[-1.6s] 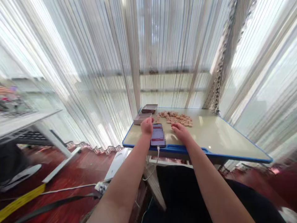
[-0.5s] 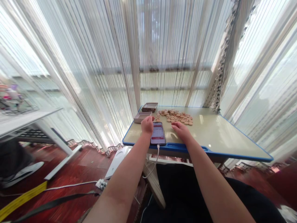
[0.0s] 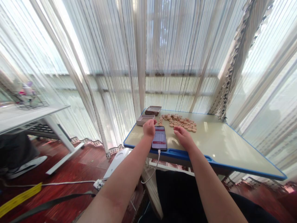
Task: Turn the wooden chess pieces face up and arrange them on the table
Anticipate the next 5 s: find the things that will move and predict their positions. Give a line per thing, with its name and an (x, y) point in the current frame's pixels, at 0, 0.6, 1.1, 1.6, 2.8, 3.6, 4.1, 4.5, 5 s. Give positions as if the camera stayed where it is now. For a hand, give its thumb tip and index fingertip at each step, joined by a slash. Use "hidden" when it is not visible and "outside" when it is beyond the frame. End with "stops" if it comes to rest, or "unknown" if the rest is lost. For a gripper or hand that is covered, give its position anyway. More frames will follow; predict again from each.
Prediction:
shallow white cardboard box tray: (144, 119) (144, 119) (144, 119) (144, 119) (147, 118) (148, 115) (151, 115) (154, 115) (168, 122)
left hand: (152, 121)/(157, 121) (150, 106)/(153, 103) (142, 108)/(145, 106) (134, 109)/(138, 108) (139, 112)/(141, 119) (139, 113)/(142, 114) (144, 114)/(143, 114) (148, 116)/(147, 115) (159, 122)/(160, 117)
right hand: (175, 131)/(173, 128) (172, 127)/(171, 124) (159, 112)/(159, 111) unknown

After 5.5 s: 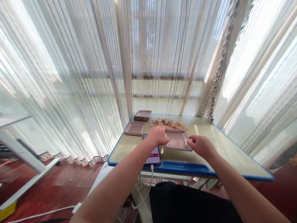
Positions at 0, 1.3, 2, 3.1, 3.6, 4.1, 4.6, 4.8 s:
shallow white cardboard box tray: (177, 140) (179, 148) stops
left hand: (167, 138)/(167, 131) (170, 131)/(168, 133) stops
right hand: (189, 140)/(188, 142) (179, 129)/(178, 130) (178, 133)/(178, 132) (183, 133)/(182, 133) (182, 134)/(181, 134) (181, 133)/(181, 134) (182, 129)/(181, 133) (181, 127)/(177, 126)

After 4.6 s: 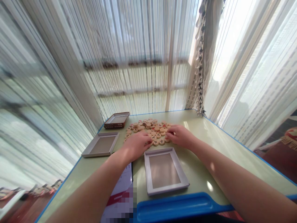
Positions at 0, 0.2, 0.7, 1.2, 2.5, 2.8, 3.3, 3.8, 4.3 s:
left hand: (151, 144)/(152, 145) (151, 144)/(152, 145) (151, 143)/(152, 145) (151, 144)/(151, 145) (151, 144)/(152, 145) (151, 144)/(152, 144) (151, 144)/(151, 145) (146, 140)/(148, 140) (150, 146)/(149, 145)
right hand: (168, 133)/(168, 138) (166, 131)/(162, 129) (163, 138)/(157, 137) (170, 139)/(163, 140) (182, 144)/(181, 142) (178, 141)/(176, 140) (176, 139)/(176, 140) (171, 137)/(172, 140) (171, 137)/(173, 140)

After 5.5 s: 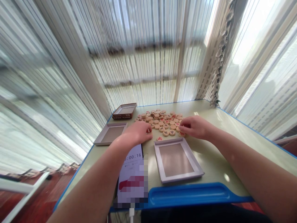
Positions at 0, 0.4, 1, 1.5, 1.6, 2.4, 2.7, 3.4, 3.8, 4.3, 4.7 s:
round wooden chess piece, black character: (149, 131) (153, 133) (154, 133) stops
left hand: (153, 136)/(151, 134) (155, 133)/(155, 132) (151, 130)/(153, 131) (144, 121)/(149, 117) (145, 123)/(151, 119) (147, 120)/(151, 120) (145, 120)/(148, 116) (149, 126)/(153, 126) (146, 127)/(153, 126) stops
right hand: (181, 127)/(183, 131) (181, 128)/(182, 131) (180, 129)/(182, 131) (180, 129)/(182, 132) (180, 128)/(182, 132) (179, 128)/(183, 133) (180, 129)/(183, 134) (178, 129)/(175, 127) (177, 128)/(172, 130) (174, 129)/(173, 127) (175, 122)/(176, 128)

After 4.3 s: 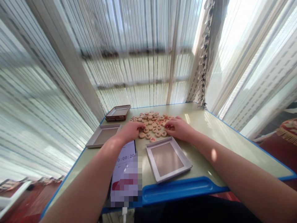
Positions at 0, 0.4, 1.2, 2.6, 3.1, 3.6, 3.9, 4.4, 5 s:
left hand: (140, 129)/(146, 128) (139, 129)/(147, 128) (149, 130)/(154, 130) (148, 130)/(151, 132) (146, 130)/(153, 132) (146, 130)/(152, 131) (150, 130)/(152, 132) stops
right hand: (166, 130)/(165, 128) (167, 123)/(168, 128) (165, 129)/(165, 130) (167, 125)/(165, 125) (159, 129)/(155, 125) (158, 129)/(154, 130) (162, 128)/(159, 127) (162, 127)/(159, 128) (166, 128)/(160, 125)

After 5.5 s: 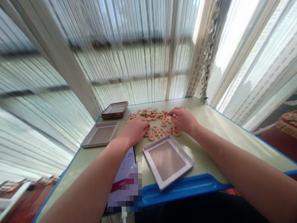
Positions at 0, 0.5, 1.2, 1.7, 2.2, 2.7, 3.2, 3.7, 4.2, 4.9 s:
left hand: (149, 127)/(150, 129) (151, 128)/(150, 129) (143, 122)/(148, 121) (144, 123)/(149, 123) (145, 124)/(149, 125) (151, 123)/(149, 117) (142, 117)/(139, 116) (127, 110)/(133, 114) (135, 118)/(137, 116) (136, 116)/(138, 116)
right hand: (173, 117)/(167, 117) (180, 118)/(179, 120) (176, 121)/(179, 122) (182, 123)/(177, 121) (178, 121)/(175, 116) (174, 119)/(173, 119) (170, 124)/(170, 120) (162, 123)/(161, 110) (157, 128)/(154, 121) (159, 123)/(155, 125)

